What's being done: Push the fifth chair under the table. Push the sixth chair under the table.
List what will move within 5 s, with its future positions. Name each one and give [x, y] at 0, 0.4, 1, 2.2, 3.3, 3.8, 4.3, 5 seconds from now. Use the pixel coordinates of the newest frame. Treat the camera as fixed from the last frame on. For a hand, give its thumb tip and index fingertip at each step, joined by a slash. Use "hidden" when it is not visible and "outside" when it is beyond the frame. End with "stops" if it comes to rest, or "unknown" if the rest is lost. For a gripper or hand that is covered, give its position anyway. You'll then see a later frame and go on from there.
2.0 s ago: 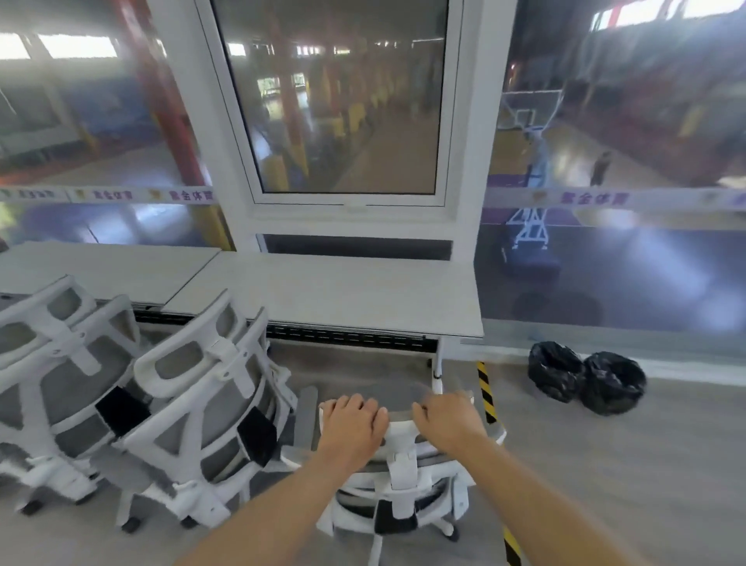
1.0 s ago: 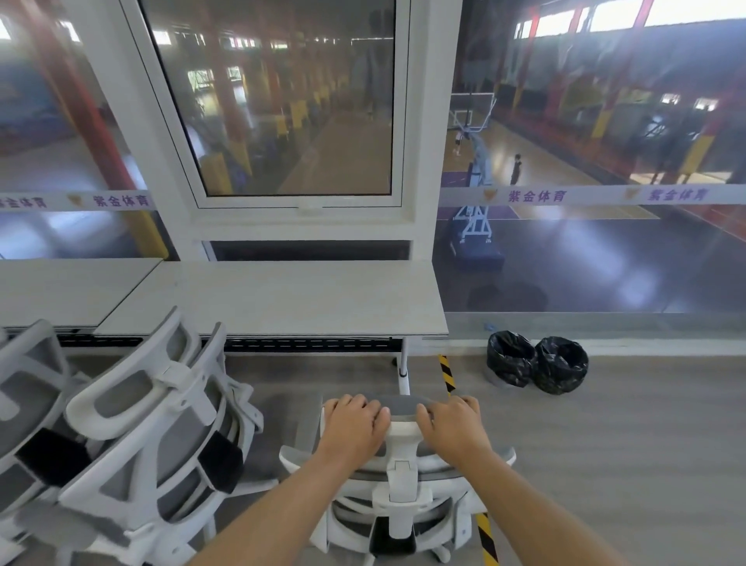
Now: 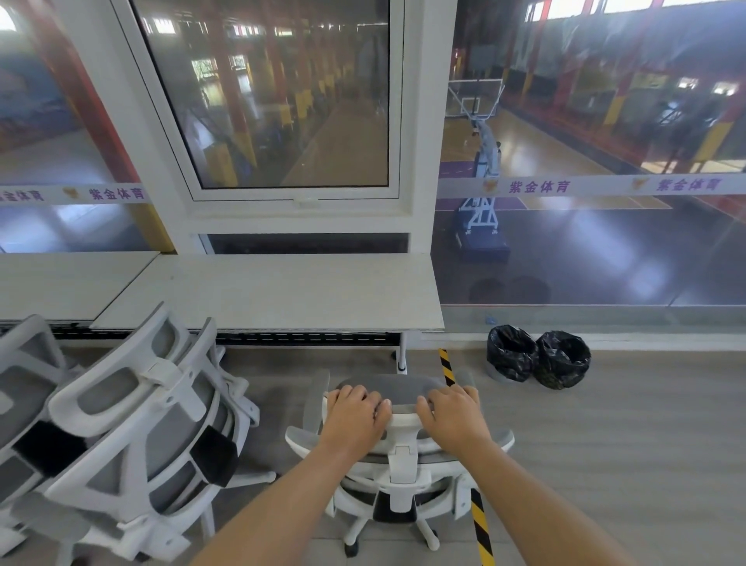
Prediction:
white office chair with grey seat: [399, 467] [401, 470] [411, 400] stops
white office chair with grey seat: [152, 443] [152, 443] [152, 443] [137, 433] [130, 461] [133, 463] [308, 447] [308, 447]
white office chair with grey seat: [29, 420] [29, 420] [29, 420] [29, 420] [29, 420] [29, 420] [29, 420] outside
left hand: [379, 408]/[376, 405] [382, 400]/[376, 400] [185, 373]/[186, 374] [123, 356]/[117, 362] [58, 399]/[79, 391] [55, 402]/[76, 389] outside outside
right hand: [425, 395]/[434, 420] [420, 394]/[431, 414] [236, 366]/[254, 367] [131, 327]/[148, 330] [107, 377]/[135, 390] [104, 382]/[134, 394] outside outside

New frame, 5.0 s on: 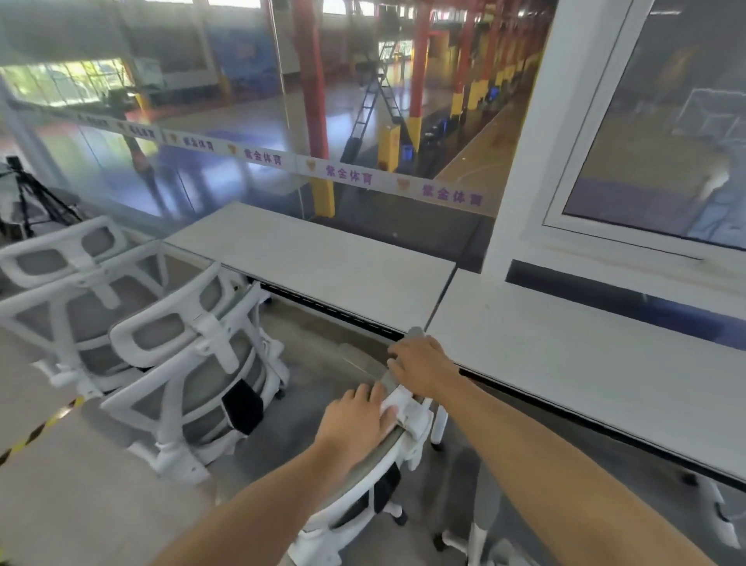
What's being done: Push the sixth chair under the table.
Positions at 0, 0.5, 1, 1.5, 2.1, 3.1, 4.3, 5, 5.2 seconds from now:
white office chair with grey seat: [350, 473] [349, 470] [320, 483] [322, 487] [296, 486] [160, 375] stops
white office chair with grey seat: [192, 379] [192, 379] [192, 379] [192, 379] [192, 379] [184, 385] [202, 363] [189, 366] [186, 362]
left hand: [394, 407]/[378, 389] [387, 405]/[373, 394] [344, 447]/[350, 417] [298, 435]/[304, 408] [265, 409]/[280, 387] [142, 310]/[150, 312] [122, 291]/[132, 286] [92, 290]/[116, 281] [73, 275]/[96, 267]
right hand: [394, 356]/[394, 365] [398, 347]/[405, 366] [390, 396]/[392, 419] [349, 422]/[355, 448] [319, 403]/[339, 412] [176, 279]/[188, 287] [155, 279]/[175, 294] [119, 282]/[149, 295] [111, 270]/[141, 285]

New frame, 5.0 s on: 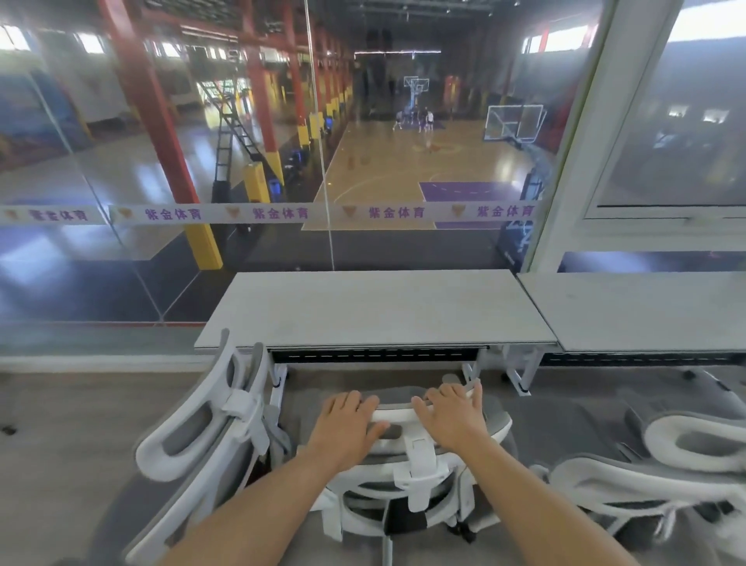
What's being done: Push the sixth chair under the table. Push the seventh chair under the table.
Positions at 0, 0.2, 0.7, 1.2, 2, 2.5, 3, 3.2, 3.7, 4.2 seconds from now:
white office chair with grey seat: [204, 461] [204, 461] [218, 486] [204, 497] [186, 527] [167, 521] [182, 482] [186, 469] [188, 467] [178, 467]
left hand: [384, 421]/[373, 400] [349, 413]/[342, 393] [210, 410]/[197, 398] [176, 415]/[168, 415] [64, 498]/[77, 483] [30, 481]/[57, 454] [60, 431]/[82, 410] [70, 414]/[96, 393] [82, 414]/[102, 395] [57, 415]/[95, 394]
right hand: [418, 395]/[428, 398] [397, 384]/[411, 390] [243, 374]/[254, 383] [195, 367]/[203, 376] [104, 454]/[139, 456] [63, 450]/[121, 452] [84, 424]/[131, 409] [92, 407]/[138, 396] [96, 406]/[152, 394] [89, 409]/[143, 396]

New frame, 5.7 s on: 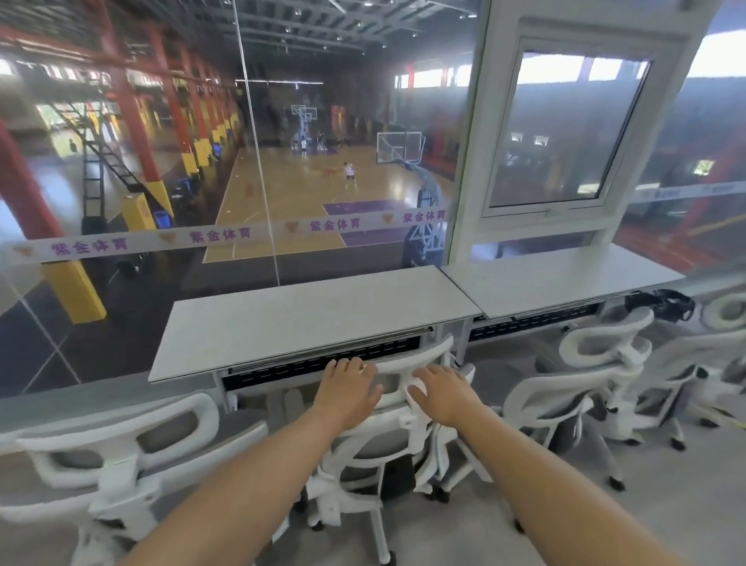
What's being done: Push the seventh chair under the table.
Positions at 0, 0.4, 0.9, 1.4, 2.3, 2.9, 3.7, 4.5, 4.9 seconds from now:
white office chair with grey seat: [379, 443] [396, 438] [396, 433] [394, 427] [398, 425] [400, 427] [398, 429] [397, 430] [400, 421]
left hand: [379, 384]/[371, 368] [399, 373]/[386, 354] [410, 363]/[394, 354] [411, 356]/[392, 350] [412, 353]/[394, 351] [419, 353]/[398, 356] [417, 350]/[393, 353] [411, 359]/[393, 355] [327, 367]/[317, 364]
right hand: [411, 385]/[415, 375] [422, 356]/[421, 347] [427, 340]/[438, 349] [427, 340]/[434, 344] [426, 351]/[433, 345] [432, 352]/[439, 346] [424, 357]/[430, 348] [423, 351]/[429, 347] [360, 365]/[365, 355]

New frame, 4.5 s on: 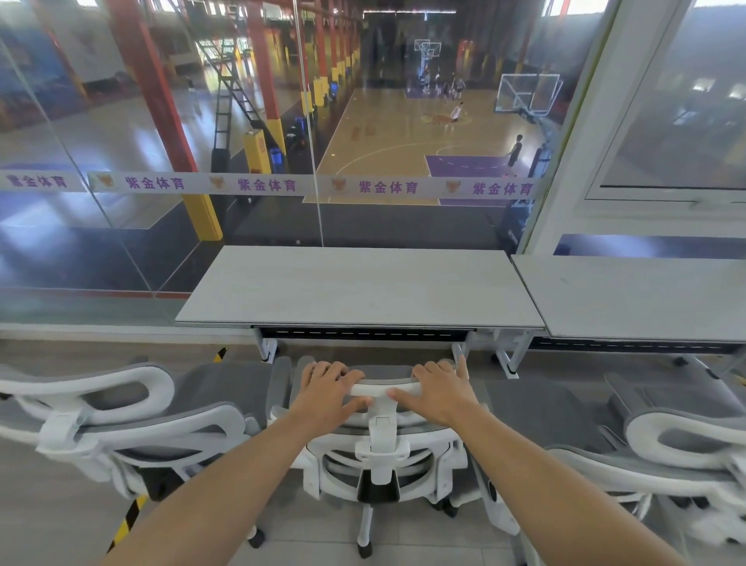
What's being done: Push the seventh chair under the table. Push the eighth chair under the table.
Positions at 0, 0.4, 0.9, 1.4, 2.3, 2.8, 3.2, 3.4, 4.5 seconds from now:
white office chair with grey seat: [629, 473] [629, 473] [629, 473] [629, 473] [629, 473] outside outside outside outside
white office chair with grey seat: [128, 432] [128, 432] [116, 430] [118, 433] [254, 458] stops
left hand: [370, 393]/[361, 376] [268, 376]/[269, 365] [145, 375]/[152, 360] [135, 384]/[149, 363] [353, 359]/[348, 346] [633, 419]/[606, 397] [730, 435]/[704, 411] outside/[709, 411] outside/[706, 397]
right hand: [391, 387]/[416, 375] [310, 382]/[329, 367] [317, 380]/[329, 371] [318, 380]/[327, 372] [430, 387]/[442, 370] [701, 436]/[695, 417] outside outside outside

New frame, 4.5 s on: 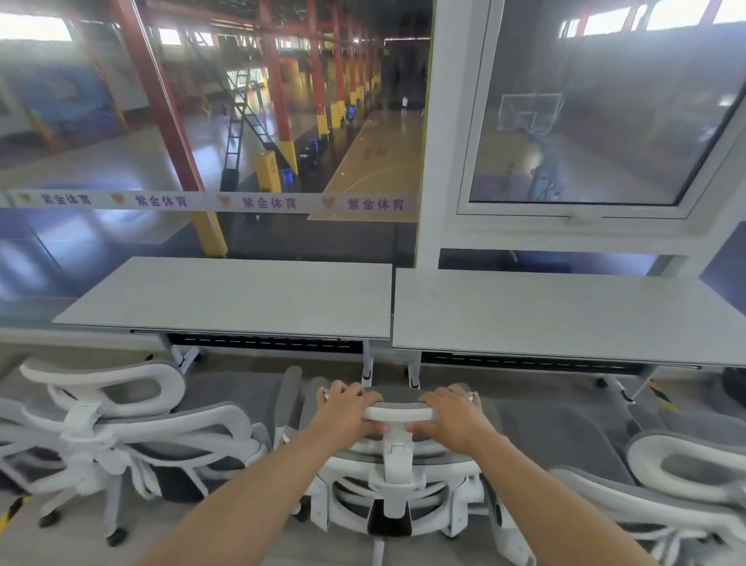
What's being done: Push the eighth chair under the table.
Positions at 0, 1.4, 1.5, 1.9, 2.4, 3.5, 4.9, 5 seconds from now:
white office chair with grey seat: [641, 496] [641, 496] [641, 496] [641, 496] [641, 496] [628, 507] [621, 481] [621, 480]
left hand: [389, 427]/[380, 399] [375, 416]/[368, 390] [375, 415]/[368, 389] [380, 407]/[373, 383] [379, 405]/[371, 382] [738, 447]/[702, 431] [742, 430]/[704, 405] [745, 429]/[704, 405]
right hand: [406, 423]/[418, 403] [396, 413]/[407, 396] [396, 412]/[407, 396] [399, 404]/[410, 391] [398, 402]/[410, 387] outside outside/[737, 403] outside/[737, 403]

